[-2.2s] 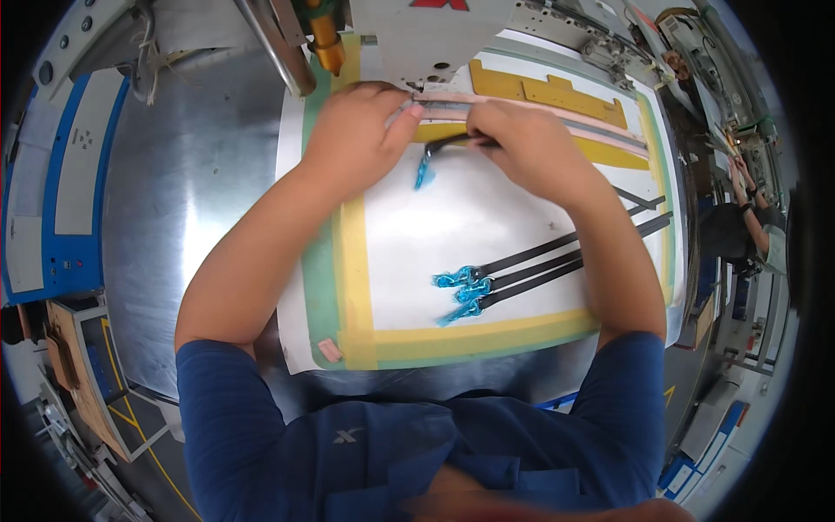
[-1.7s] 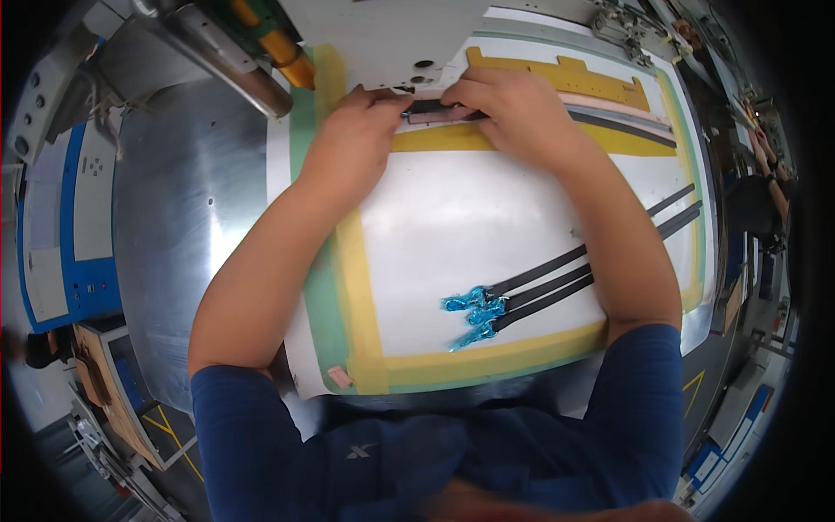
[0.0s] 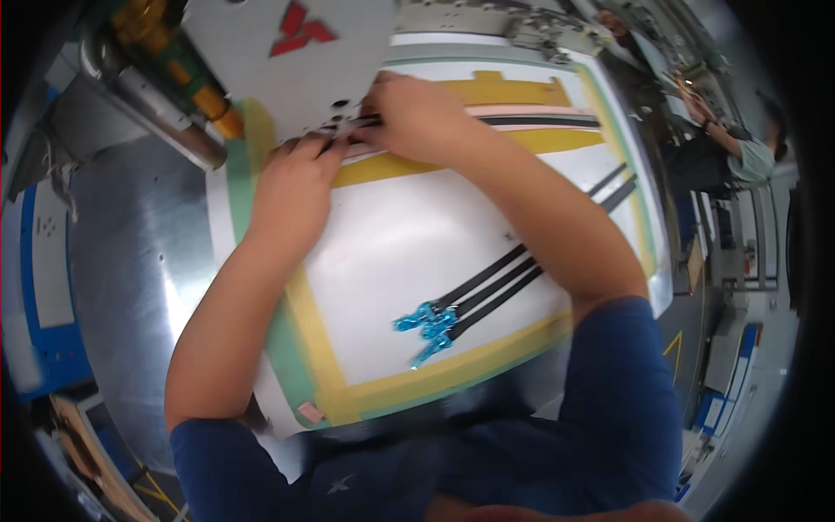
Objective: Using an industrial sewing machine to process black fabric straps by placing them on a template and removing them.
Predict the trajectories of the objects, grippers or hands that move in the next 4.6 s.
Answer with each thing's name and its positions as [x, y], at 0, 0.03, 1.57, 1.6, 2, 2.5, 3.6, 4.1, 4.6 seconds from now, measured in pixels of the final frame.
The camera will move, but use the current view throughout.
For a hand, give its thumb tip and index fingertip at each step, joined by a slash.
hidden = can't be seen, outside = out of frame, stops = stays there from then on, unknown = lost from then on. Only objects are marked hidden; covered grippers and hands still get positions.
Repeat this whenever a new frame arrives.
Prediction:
black strap with blue-wrapped clip: [480, 120] [486, 120] [477, 119] [472, 119] [452, 121] [457, 120] stops
black thread snips: hidden hidden hidden hidden hidden [384, 171] [372, 174] stops
left hand: [313, 172]/[343, 140] [313, 172]/[343, 139] [297, 181]/[323, 146] [299, 180]/[325, 144] [323, 168]/[341, 138] [324, 190]/[328, 158] [337, 183]/[322, 148] stops
right hand: [364, 142]/[367, 121] [358, 140]/[369, 118] [596, 115]/[597, 109] [597, 119]/[596, 113] [539, 130]/[542, 134] [399, 164]/[389, 148] [391, 165]/[379, 145] stops

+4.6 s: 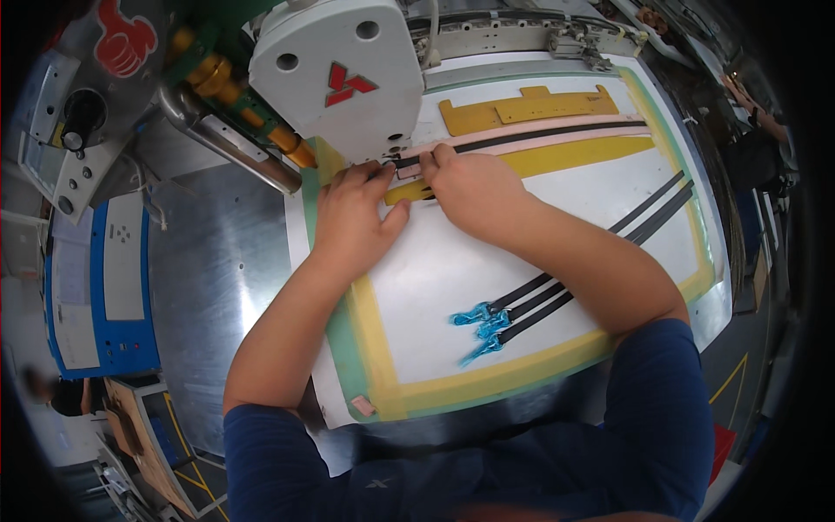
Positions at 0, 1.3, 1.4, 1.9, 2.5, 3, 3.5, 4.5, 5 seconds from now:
black strap with blue-wrapped clip: [511, 137] [518, 138] [518, 138] [525, 135] [492, 138] [509, 134] [516, 130] [545, 125] [515, 130]
black thread snips: [431, 193] [435, 186] [450, 181] [490, 166] [513, 162] [542, 155] [568, 150] [632, 141] [623, 141]
left hand: [401, 204]/[388, 170] [419, 202]/[411, 168] [417, 200]/[408, 168] [437, 194]/[423, 160] [468, 190]/[443, 152] [483, 181]/[456, 148] [533, 173]/[504, 141] [568, 169]/[536, 134] [591, 164]/[567, 132]
right hand: [448, 186]/[440, 170] [451, 181]/[436, 156] [464, 178]/[445, 155] [506, 164]/[486, 147] [529, 159]/[504, 141] [590, 147]/[564, 128] [582, 148]/[557, 128] [634, 140]/[619, 123] [628, 142]/[614, 125]

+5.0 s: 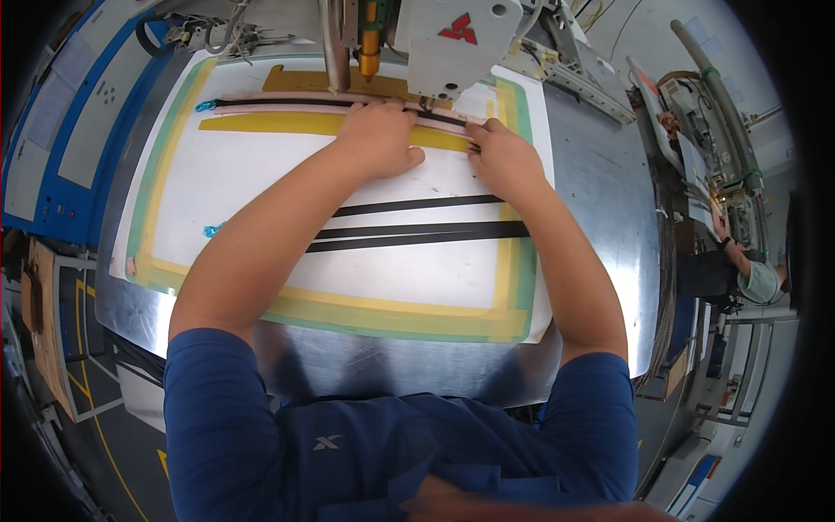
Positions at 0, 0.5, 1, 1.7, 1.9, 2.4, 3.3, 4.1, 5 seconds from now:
black strap with blue-wrapped clip: [342, 103] [344, 104] [345, 103] [358, 106] [370, 111] [370, 108] [359, 107] [357, 109] [368, 112]
bunch of three black straps with blue clips: [378, 230] [378, 230] [378, 230] [378, 230] [378, 230] [378, 230] [378, 230] [386, 258] [313, 219]
black thread snips: [474, 147] [468, 158] [469, 158] [494, 154] [515, 157] [510, 136] [508, 153] [386, 257] [299, 113]
left hand: [411, 152]/[404, 120] [435, 165]/[430, 125] [443, 161]/[436, 122] [323, 128]/[311, 101] [305, 135]/[300, 104] unknown
right hand: [476, 149]/[472, 130] [470, 160]/[467, 137] [464, 162]/[460, 141] [485, 154]/[481, 131] [507, 162]/[504, 138] [514, 148]/[509, 127] [509, 161]/[505, 140] [373, 281]/[365, 248] [294, 120]/[304, 111]

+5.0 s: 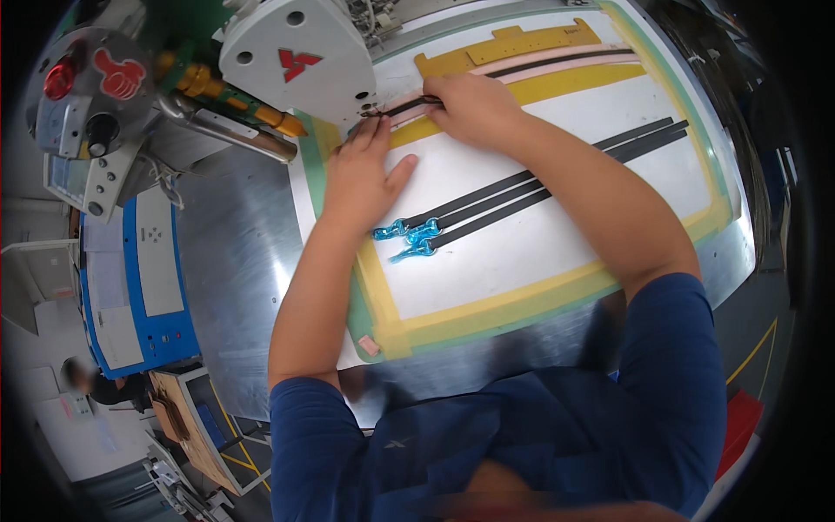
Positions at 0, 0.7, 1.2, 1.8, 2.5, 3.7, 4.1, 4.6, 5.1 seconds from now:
black strap with blue-wrapped clip: [502, 72] [489, 76] [489, 75] [477, 78] [488, 77] [507, 72] [482, 78] stops
black thread snips: [432, 100] [430, 118] [422, 123] [426, 120] [426, 123] hidden hidden hidden hidden
left hand: [408, 156]/[380, 117] [397, 153]/[369, 119] [404, 151]/[377, 117] [407, 147]/[380, 118] [410, 150]/[380, 119] [415, 142]/[387, 113] [424, 140]/[392, 116] [458, 131]/[424, 105] [496, 126]/[459, 92]
right hand: [434, 109]/[433, 98] [433, 120]/[422, 105] [414, 130]/[403, 114] [417, 125]/[404, 107] [417, 127]/[409, 111] [470, 98]/[441, 96] [530, 83]/[499, 76] [536, 84]/[508, 77] [535, 85]/[507, 78]

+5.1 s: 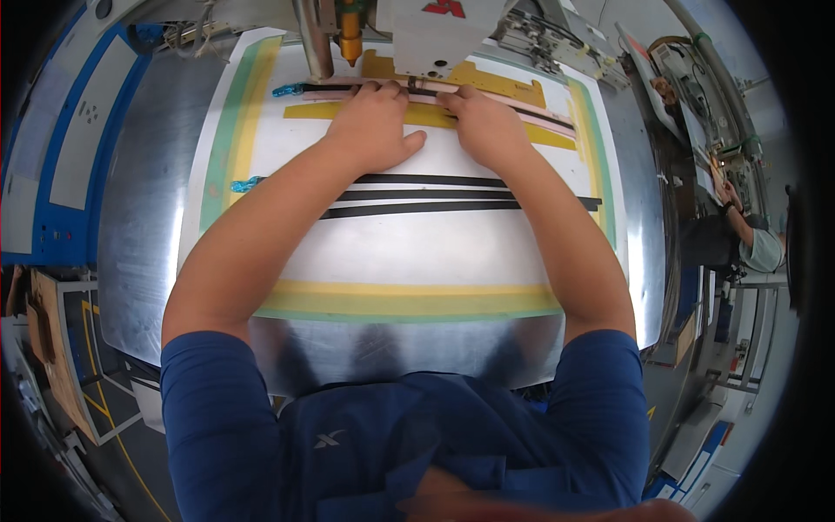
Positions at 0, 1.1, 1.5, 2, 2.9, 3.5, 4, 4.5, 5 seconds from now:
black strap with blue-wrapped clip: [428, 93] [442, 93] [403, 89] [392, 89] [394, 91] [336, 92] [333, 88] [318, 196] [333, 195]
black thread snips: hidden hidden hidden hidden [515, 147] [512, 145] [517, 148] [514, 137] [487, 118]
left hand: [415, 136]/[399, 96] [447, 132]/[437, 99] [456, 133]/[450, 99] [463, 135]/[457, 102] [482, 143]/[477, 103] [246, 90]/[230, 90] [198, 93]/[186, 122] [180, 282]/[189, 303] [198, 287]/[207, 307]
right hand: [468, 117]/[447, 102] [507, 121]/[485, 108] [528, 126]/[504, 110] [533, 128]/[511, 113] [523, 151]/[506, 126] [523, 150]/[507, 132] [523, 153]/[508, 135] [518, 151]/[512, 133] [500, 132]/[484, 118]

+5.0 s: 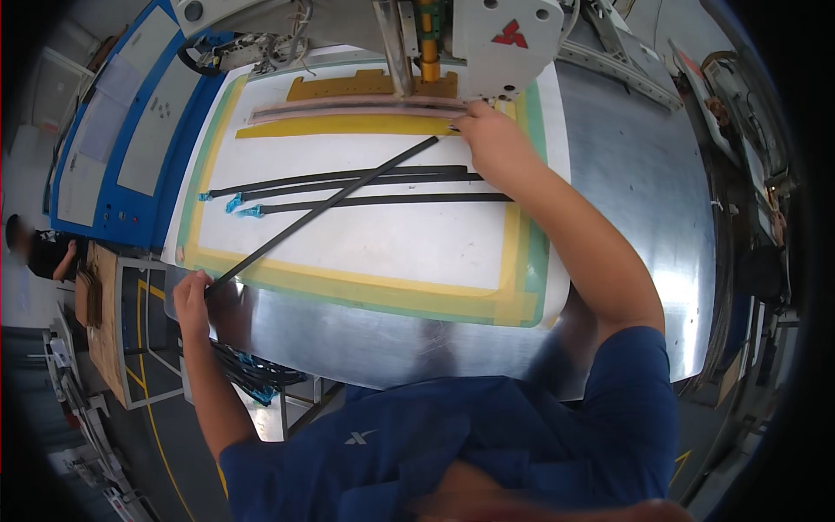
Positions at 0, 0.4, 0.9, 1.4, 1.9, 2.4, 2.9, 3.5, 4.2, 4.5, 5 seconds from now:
black strap with blue-wrapped clip: [326, 205] [392, 163] [619, 139] [653, 142] [630, 128] [637, 119] [617, 99] [615, 98] [604, 167] [697, 245] [713, 438]
black thread snips: [461, 127] [499, 263] [671, 191] [713, 184] [702, 168] [721, 175] [716, 174] [710, 183] [714, 196] [739, 293] hidden
left hand: [199, 270]/[206, 288] [298, 217]/[289, 213] [499, 242]/[471, 190] [494, 304]/[505, 238] [490, 302]/[507, 244] [473, 318]/[474, 299] [472, 310]/[467, 296] [476, 314]/[472, 301] [469, 314]/[462, 301] [481, 352]/[467, 335] [484, 325]/[497, 320]
right hand: [475, 140]/[459, 126] [448, 276]/[433, 249] [690, 135]/[633, 83] [721, 144]/[699, 112] [685, 125]/[656, 82] [702, 130]/[682, 88] [701, 141]/[674, 117] [694, 155]/[671, 132] [705, 193]/[686, 118] [738, 265]/[735, 256] unknown

